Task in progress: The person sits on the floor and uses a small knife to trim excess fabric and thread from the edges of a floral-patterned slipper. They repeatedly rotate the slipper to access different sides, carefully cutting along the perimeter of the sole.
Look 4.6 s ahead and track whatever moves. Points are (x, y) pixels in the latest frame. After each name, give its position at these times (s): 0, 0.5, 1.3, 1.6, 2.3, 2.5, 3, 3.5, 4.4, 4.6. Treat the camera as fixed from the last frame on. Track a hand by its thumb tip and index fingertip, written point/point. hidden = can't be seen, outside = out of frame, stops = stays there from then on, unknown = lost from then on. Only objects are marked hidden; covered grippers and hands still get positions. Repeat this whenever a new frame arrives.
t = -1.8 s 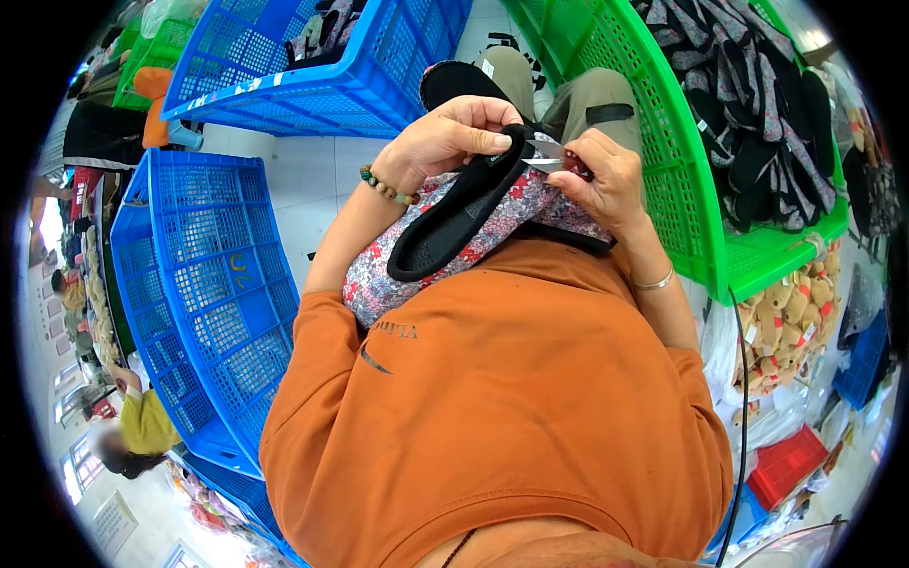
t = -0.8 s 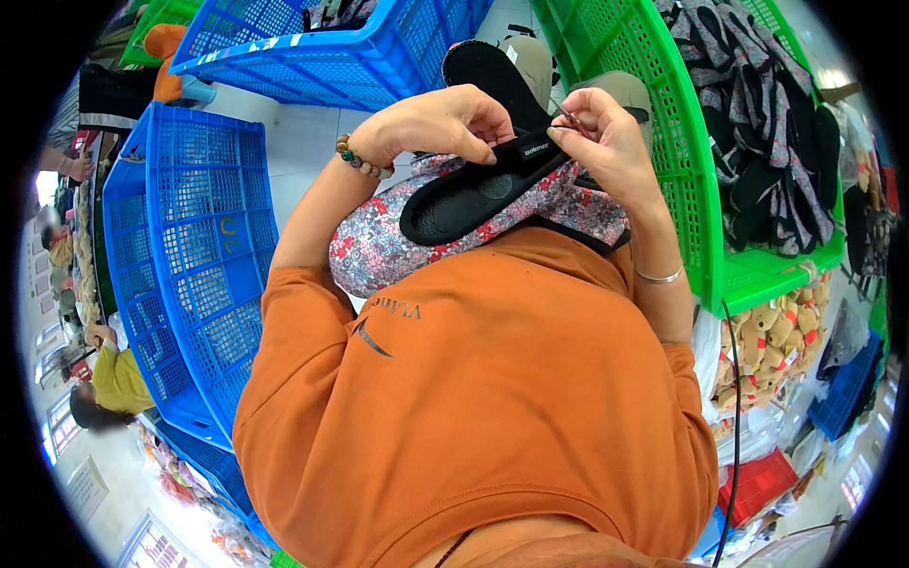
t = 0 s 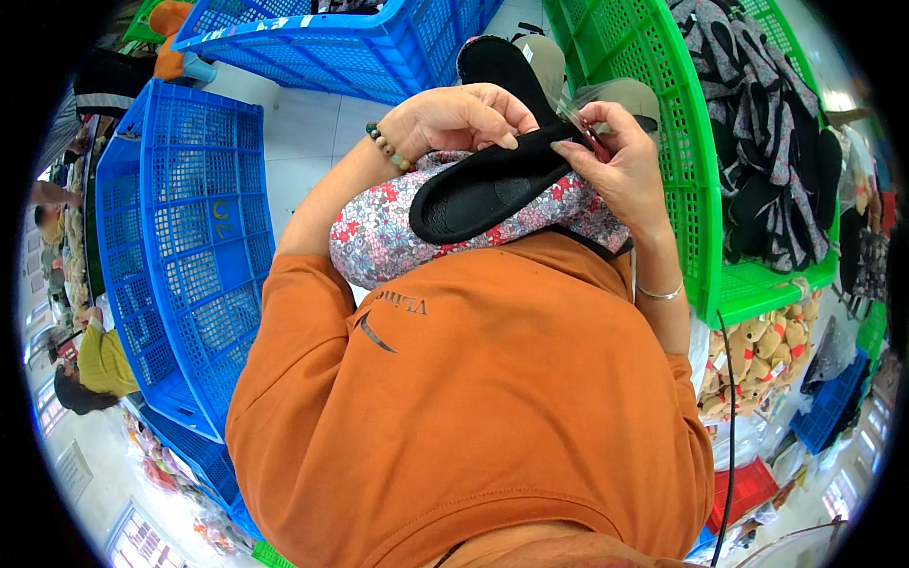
floral slipper with black sole: (462, 207) (456, 210) (458, 208) (458, 209) (467, 206) (468, 207) (493, 158) (504, 47) (557, 59) (550, 58)
small metal thread snips: (587, 132) (585, 140) (583, 150) (574, 147) (597, 120) (600, 124) (608, 112) (641, 76) (653, 94) (679, 115)
left hand: (509, 142)/(531, 140) (521, 134)/(531, 137) (524, 135)/(531, 137) (523, 135)/(530, 138) (529, 131)/(525, 135) (481, 54)/(486, 37) (507, 168)/(505, 138) (491, 8)/(511, 14) (529, 31)/(555, 35) (522, 36)/(549, 38)
right hand: (560, 145)/(579, 120) (577, 156)/(616, 149) (571, 165)/(602, 156) (566, 163)/(598, 153) (569, 132)/(579, 137) (571, 136)/(580, 141) (578, 111)/(587, 128) (612, 79)/(617, 59) (623, 89)/(613, 111) (643, 112)/(637, 120)

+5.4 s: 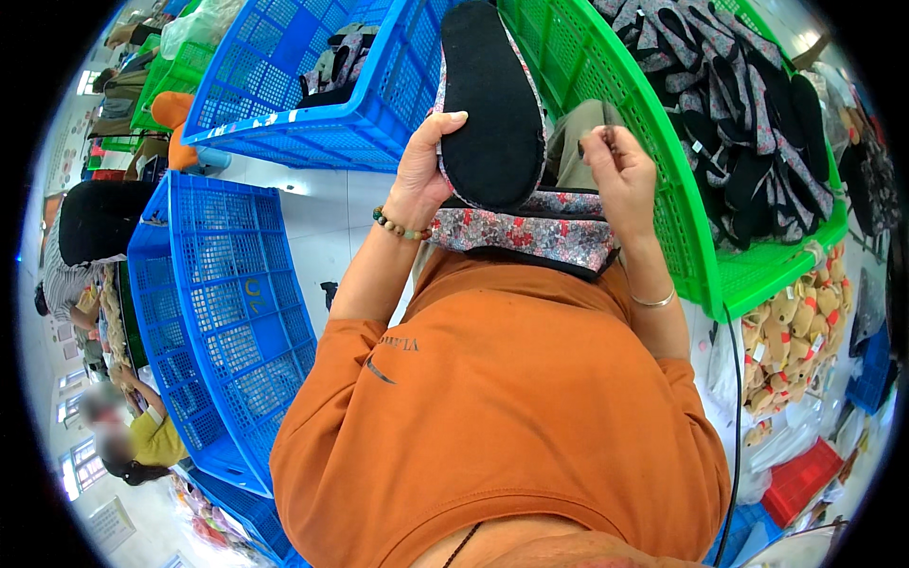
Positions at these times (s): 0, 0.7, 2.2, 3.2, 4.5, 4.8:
floral slipper with black sole: (490, 108) (487, 123) (475, 141) (470, 135) hidden hidden
small metal thread snips: (612, 135) (602, 138) (526, 185) (539, 165) hidden hidden
left hand: (463, 115)/(483, 102) (464, 130)/(485, 112) (483, 117)/(482, 110) (475, 113)/(476, 106) (515, 181)/(513, 175) (549, 236)/(537, 218)
right hand: (583, 136)/(587, 146) (571, 139)/(571, 145) (507, 198)/(519, 178) (532, 179)/(559, 186) (573, 161)/(573, 171) (576, 163)/(573, 177)

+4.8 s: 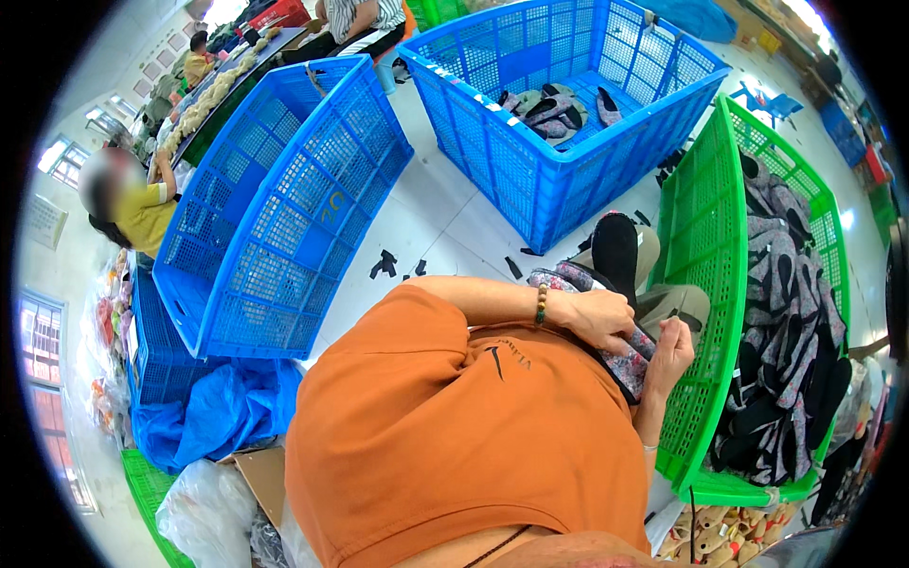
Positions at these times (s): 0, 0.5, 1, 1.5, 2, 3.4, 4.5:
floral slipper with black sole: (614, 345) (636, 301) (642, 303) (652, 303) (659, 296) (643, 260) (638, 271)
small metal thread snips: hidden (702, 345) (720, 304) (712, 309) (709, 307) (680, 301) (670, 308)
left hand: (619, 354)/(618, 337) (641, 307)/(639, 292) (652, 279)/(648, 288) (663, 288)/(674, 267) (641, 295)/(652, 272) (653, 254)/(661, 267) (656, 274)/(665, 285)
right hand: (674, 320)/(662, 328) (719, 342)/(707, 342) (691, 296)/(692, 294) (682, 295)/(685, 295) (680, 297)/(688, 297) (663, 285)/(671, 288) (662, 312)/(676, 328)

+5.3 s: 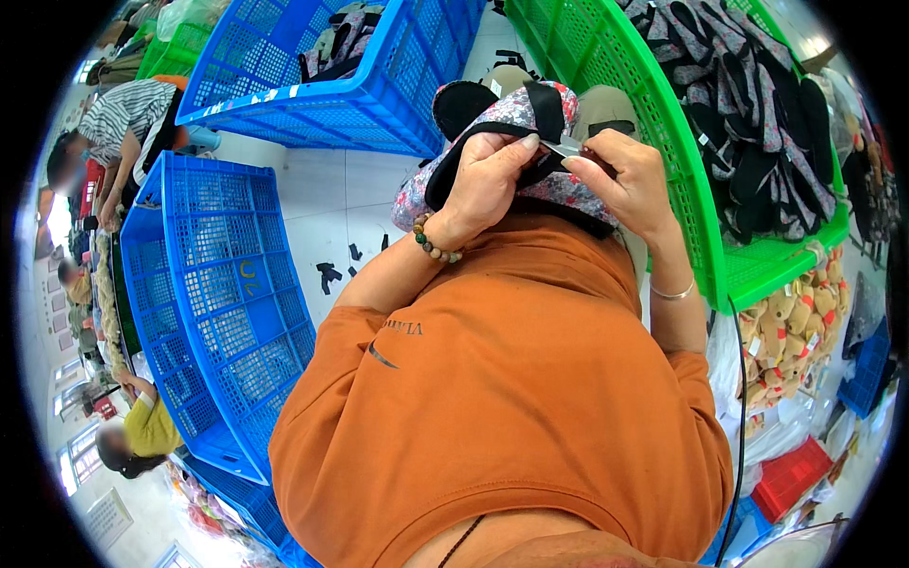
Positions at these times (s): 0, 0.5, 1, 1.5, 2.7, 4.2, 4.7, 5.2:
small metal thread snips: (575, 152) (582, 148) (578, 158) (589, 155) (574, 163) (602, 131) (580, 158) (530, 136)
left hand: (532, 131)/(552, 133) (530, 125)/(544, 126) (531, 121)/(541, 121) (535, 124)/(539, 112) (528, 129)/(546, 143) (522, 129)/(540, 133) (499, 108)/(516, 112) (454, 93)/(478, 83)
right hand: (565, 164)/(590, 161) (570, 164)/(601, 161) (567, 172)/(595, 162) (580, 169)/(605, 167) (567, 172)/(591, 172) (584, 126)/(591, 123) (559, 154)/(573, 150) (518, 152)/(545, 135)

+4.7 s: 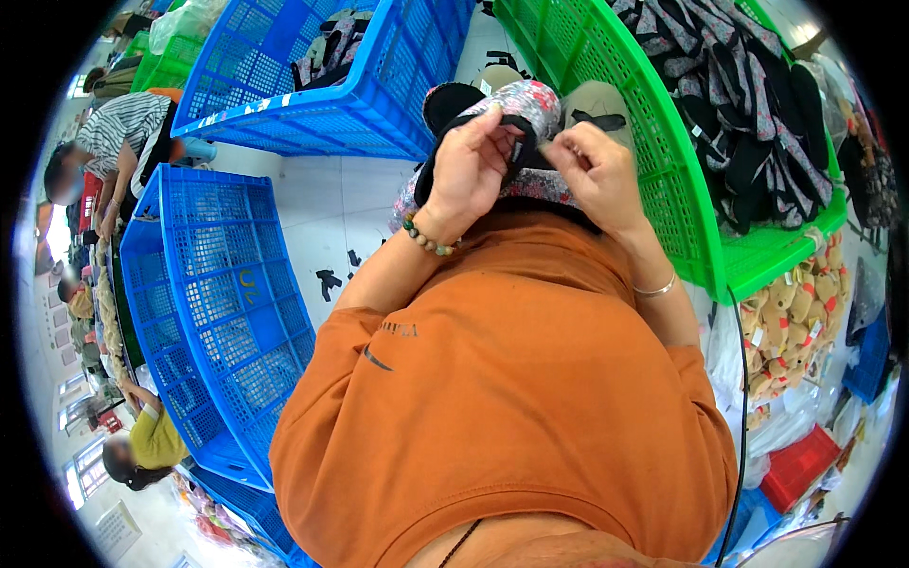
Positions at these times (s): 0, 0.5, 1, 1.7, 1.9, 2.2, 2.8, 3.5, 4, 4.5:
floral slipper with black sole: (486, 149) (484, 152) (485, 154) (489, 151) (489, 153) (494, 142) (482, 147) (463, 196) (441, 218) (431, 237)
small metal thread snips: (571, 153) (520, 133) (510, 132) (529, 132) (513, 138) (558, 128) (567, 116) (572, 109) (548, 127) (527, 135)
left hand: (488, 107)/(505, 110) (443, 95)/(466, 84) (452, 99)/(486, 85) (452, 97)/(490, 83) (457, 94)/(486, 85) (462, 97)/(487, 107) (519, 193)/(536, 161) (509, 128)/(521, 123) (501, 130)/(506, 141) (500, 134)/(491, 142)
right hand: (549, 150)/(564, 146) (508, 149)/(535, 132) (496, 147)/(520, 138) (511, 145)/(532, 137) (493, 149)/(505, 136) (540, 162)/(544, 169) (551, 130)/(556, 103) (543, 146)/(540, 106) (532, 155)/(527, 143) (505, 179)/(506, 148)

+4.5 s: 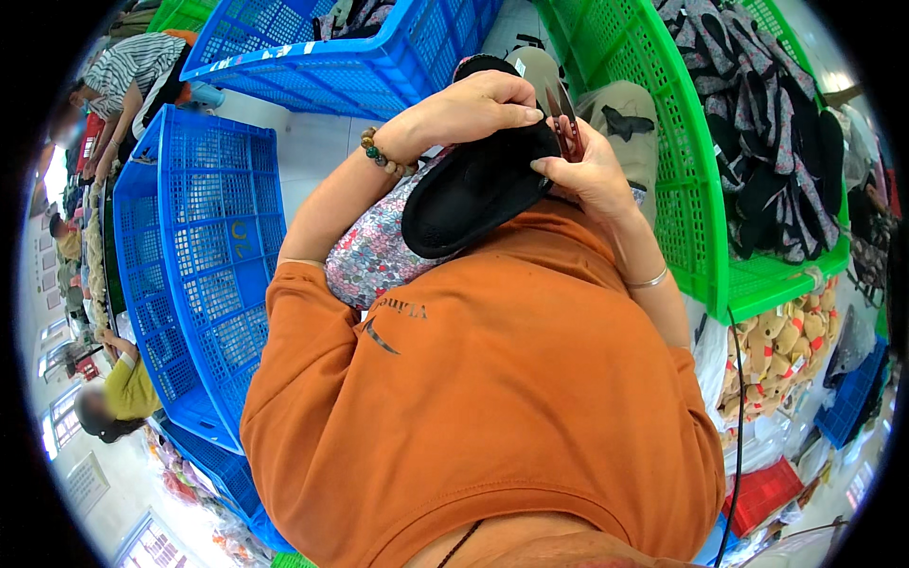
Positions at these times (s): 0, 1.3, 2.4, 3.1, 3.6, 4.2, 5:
floral slipper with black sole: (447, 210) (549, 114) (536, 110) (503, 123) (532, 99) (499, 125) (484, 189)
small metal thread snips: (564, 122) (624, 46) (611, 42) (574, 166) (608, 122) (650, 115) (580, 96)
left hand: (536, 116)/(525, 122) (541, 8)/(554, 24) (517, 5)/(542, 14) (462, 19)/(477, 5) (477, 120)/(512, 73) (484, 157)/(482, 113) (520, 184)/(507, 145)
right hand: (535, 162)/(539, 131) (593, 78)/(586, 55) (580, 77)/(574, 51) (551, 182)/(564, 182) (583, 125)/(594, 139) (604, 124)/(613, 107) (554, 111)/(564, 113)

